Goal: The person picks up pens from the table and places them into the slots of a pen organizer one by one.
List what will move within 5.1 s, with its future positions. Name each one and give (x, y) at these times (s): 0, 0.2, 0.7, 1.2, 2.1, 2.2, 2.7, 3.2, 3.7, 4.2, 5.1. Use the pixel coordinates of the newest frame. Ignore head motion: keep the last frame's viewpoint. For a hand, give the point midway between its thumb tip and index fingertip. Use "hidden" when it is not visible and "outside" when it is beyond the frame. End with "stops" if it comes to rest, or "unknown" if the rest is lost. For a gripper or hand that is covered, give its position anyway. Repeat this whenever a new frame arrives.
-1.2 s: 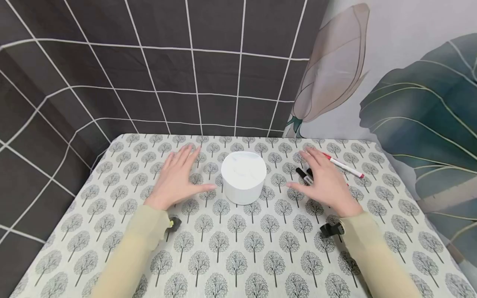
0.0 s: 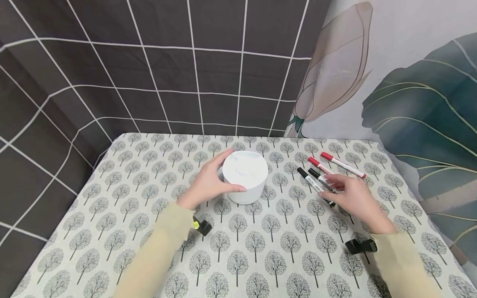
black-capped white marker: (314, 185) (314, 185) (314, 185) (312, 183) (305, 160) (303, 155) (295, 145) (287, 147) (270, 154) (259, 163) (259, 163)
right hand: (326, 186) (326, 192) (327, 196) (327, 194) (324, 172) (322, 167) (315, 146) (303, 138) (280, 142) (276, 140) (317, 151)

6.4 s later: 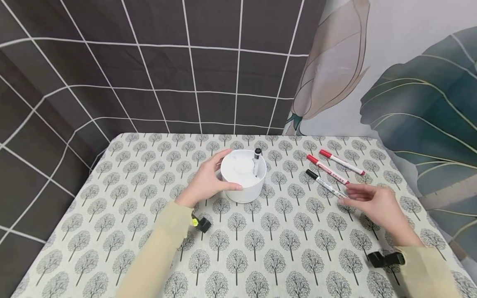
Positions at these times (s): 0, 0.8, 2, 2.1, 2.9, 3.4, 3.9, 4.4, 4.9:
black-capped white marker: (326, 186) (326, 185) (283, 155) (278, 156) (242, 142) stops
right hand: (348, 195) (348, 197) (305, 142) (300, 142) (290, 151) (331, 155) (354, 167) (347, 176) (345, 179)

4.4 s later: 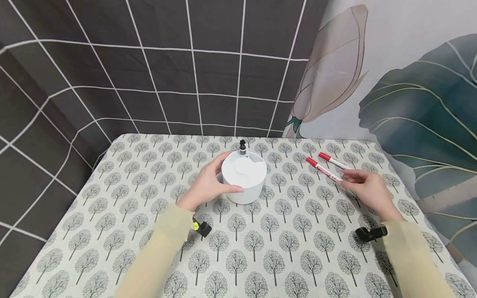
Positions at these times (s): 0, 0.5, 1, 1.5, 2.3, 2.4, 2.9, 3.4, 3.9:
red-capped white marker: (326, 171) (326, 171) (327, 169) (324, 163) (310, 148) (308, 147) (293, 144) (273, 158) (265, 164)
right hand: (345, 179) (344, 182) (348, 175) (348, 165) (334, 144) (331, 141) (317, 133) (288, 145) (275, 150)

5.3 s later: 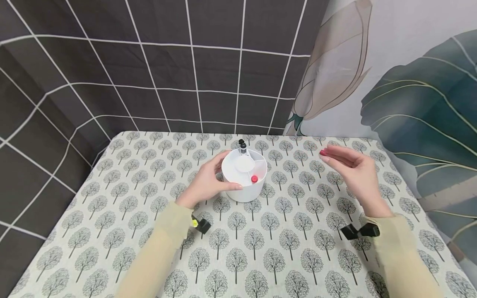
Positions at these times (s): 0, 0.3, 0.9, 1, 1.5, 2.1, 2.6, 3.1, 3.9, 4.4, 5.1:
red-capped white marker: (323, 153) (323, 153) (323, 153) (323, 153) (323, 153) (345, 163) (343, 163) (344, 161) (341, 155) (334, 150) (313, 132)
right hand: (331, 154) (347, 158) (368, 157) (369, 157) (366, 163) (360, 169) (361, 169) (362, 166) (362, 157) (355, 150) (336, 136)

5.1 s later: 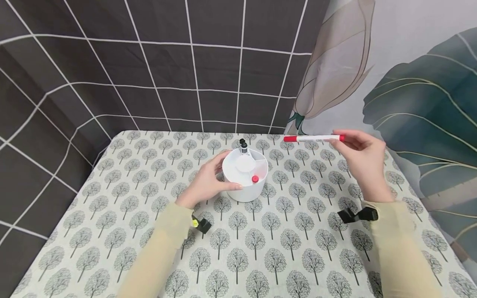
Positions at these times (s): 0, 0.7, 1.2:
red-capped white marker: (314, 137) (299, 134) (285, 145)
right hand: (338, 136) (321, 126) (303, 133)

